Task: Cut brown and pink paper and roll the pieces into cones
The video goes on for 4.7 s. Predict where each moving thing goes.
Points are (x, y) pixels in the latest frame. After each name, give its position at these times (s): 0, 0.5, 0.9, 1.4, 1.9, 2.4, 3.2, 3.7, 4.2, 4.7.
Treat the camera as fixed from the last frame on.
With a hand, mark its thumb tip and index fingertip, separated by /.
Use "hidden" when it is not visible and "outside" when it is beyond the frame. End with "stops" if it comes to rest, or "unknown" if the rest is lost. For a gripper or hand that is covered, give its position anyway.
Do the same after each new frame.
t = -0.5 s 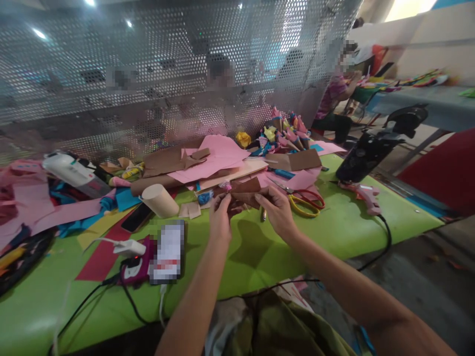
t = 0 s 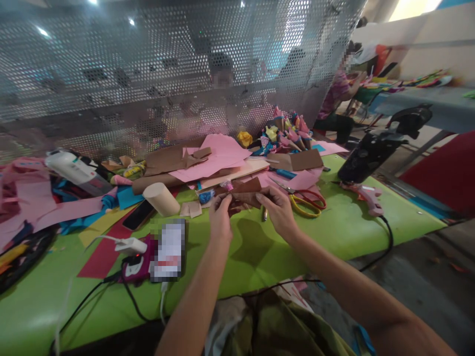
small brown paper piece: (245, 193) (243, 193) (242, 193) (247, 197) (248, 196) (249, 197) (254, 197) (258, 200) (260, 200) (259, 205)
left hand: (234, 193)/(230, 197) (232, 193)/(227, 197) (231, 194)/(226, 197) (232, 193)/(226, 195) (232, 192)/(226, 194) (232, 190)/(229, 190) (236, 191)/(232, 191) (241, 192)/(236, 194) (241, 193)/(237, 194) (247, 212)/(256, 195)
right hand: (257, 195)/(260, 201) (261, 193)/(259, 189) (260, 199)/(246, 198) (259, 195)/(253, 197) (260, 198)/(257, 195) (263, 199)/(259, 195) (267, 196)/(269, 193) (264, 197)/(268, 191) (267, 196)/(268, 191) (264, 204)/(254, 189)

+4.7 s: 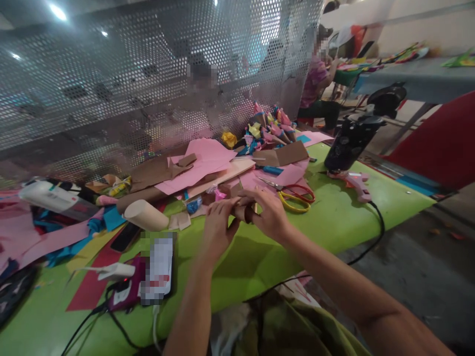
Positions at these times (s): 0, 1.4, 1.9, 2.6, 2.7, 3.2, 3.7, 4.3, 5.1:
left hand: (234, 219)/(240, 200) (228, 210)/(226, 200) (228, 213)/(227, 207) (231, 216)/(231, 212) (231, 216)/(230, 212) (228, 214)/(223, 213) (228, 214)/(225, 207) (222, 211)/(222, 210) (219, 210)/(217, 207)
right hand: (248, 209)/(235, 196) (246, 203)/(242, 207) (246, 207)/(244, 210) (239, 217)/(236, 213) (238, 217)/(236, 214) (240, 216)/(236, 213) (240, 211)/(242, 214) (246, 204)/(244, 208) (247, 205)/(245, 207)

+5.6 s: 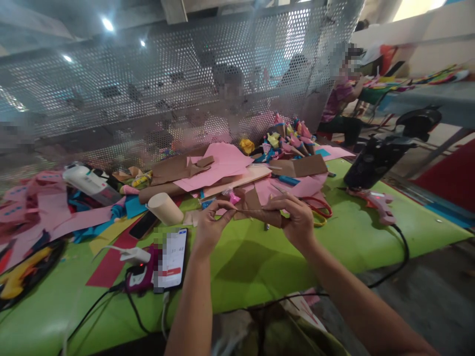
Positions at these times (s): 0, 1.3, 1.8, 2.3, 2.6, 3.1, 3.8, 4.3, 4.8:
left hand: (235, 209)/(233, 209) (249, 218)/(248, 218) (245, 215)/(247, 214) (243, 213)/(243, 212) (242, 213)/(243, 211) (244, 213)/(244, 212) (247, 214)/(244, 212) (243, 213)/(240, 212) (244, 209)/(245, 211)
right hand: (266, 209)/(263, 211) (254, 220)/(255, 219) (257, 216)/(254, 213) (264, 212)/(257, 214) (265, 212)/(257, 217) (262, 214)/(252, 217) (255, 218)/(251, 214) stops

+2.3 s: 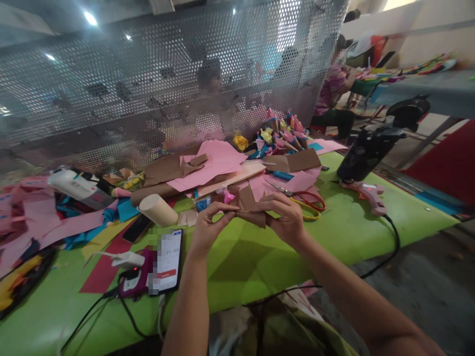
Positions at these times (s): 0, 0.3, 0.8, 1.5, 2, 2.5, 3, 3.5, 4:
right hand: (257, 210)/(250, 213) (258, 210)/(250, 215) (255, 212)/(245, 216) (248, 216)/(244, 213) stops

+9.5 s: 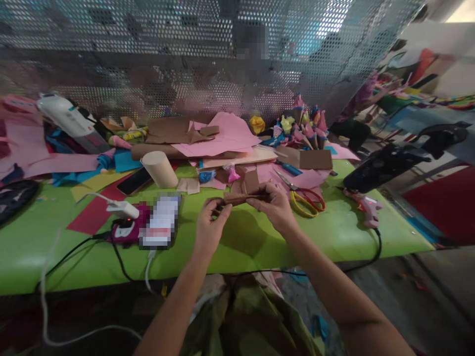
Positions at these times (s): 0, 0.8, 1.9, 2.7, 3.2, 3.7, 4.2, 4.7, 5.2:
small brown paper piece: (237, 199) (235, 199) (236, 200) (237, 198) (235, 199) (234, 198) (233, 198) (230, 199) (226, 201)
left hand: (230, 204)/(229, 205) (232, 207)/(235, 204) (230, 208)/(231, 209) (234, 208)/(236, 213) (238, 210)/(235, 202) (230, 204)/(228, 203) (234, 208)/(222, 199) (226, 203)/(221, 203) (218, 201)/(220, 203)
right hand: (245, 200)/(251, 196) (245, 201)/(243, 203) (247, 203)/(248, 207) (245, 201)/(249, 202) (244, 204)/(248, 202) (247, 198)/(248, 187) (249, 198)/(251, 191) (249, 197)/(246, 195) (248, 198)/(238, 194)

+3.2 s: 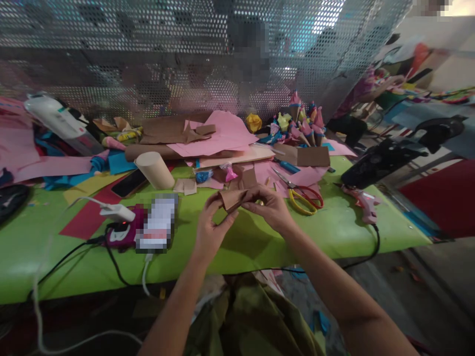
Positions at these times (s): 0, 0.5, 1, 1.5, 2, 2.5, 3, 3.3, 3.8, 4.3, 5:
small brown paper piece: (232, 199) (231, 198) (230, 198) (227, 199) (224, 202) (222, 201) (223, 207) (233, 211) (237, 210) (245, 219) (247, 229)
left hand: (236, 210)/(232, 202) (227, 204)/(226, 203) (232, 208)/(219, 199) (223, 204)/(218, 203) (215, 202)/(217, 203) (214, 204)/(220, 210) (221, 204)/(219, 207) (236, 219)/(231, 193) (237, 227)/(228, 199) (234, 231)/(237, 220) (234, 242)/(239, 221)
right hand: (241, 204)/(245, 202) (245, 198)/(245, 187) (246, 198)/(248, 191) (246, 197)/(244, 195) (245, 198)/(236, 194) (242, 205)/(228, 199) (237, 212)/(226, 203) (236, 215)/(230, 203) (244, 214)/(253, 209) (255, 227)/(258, 222) (264, 235)/(258, 240)

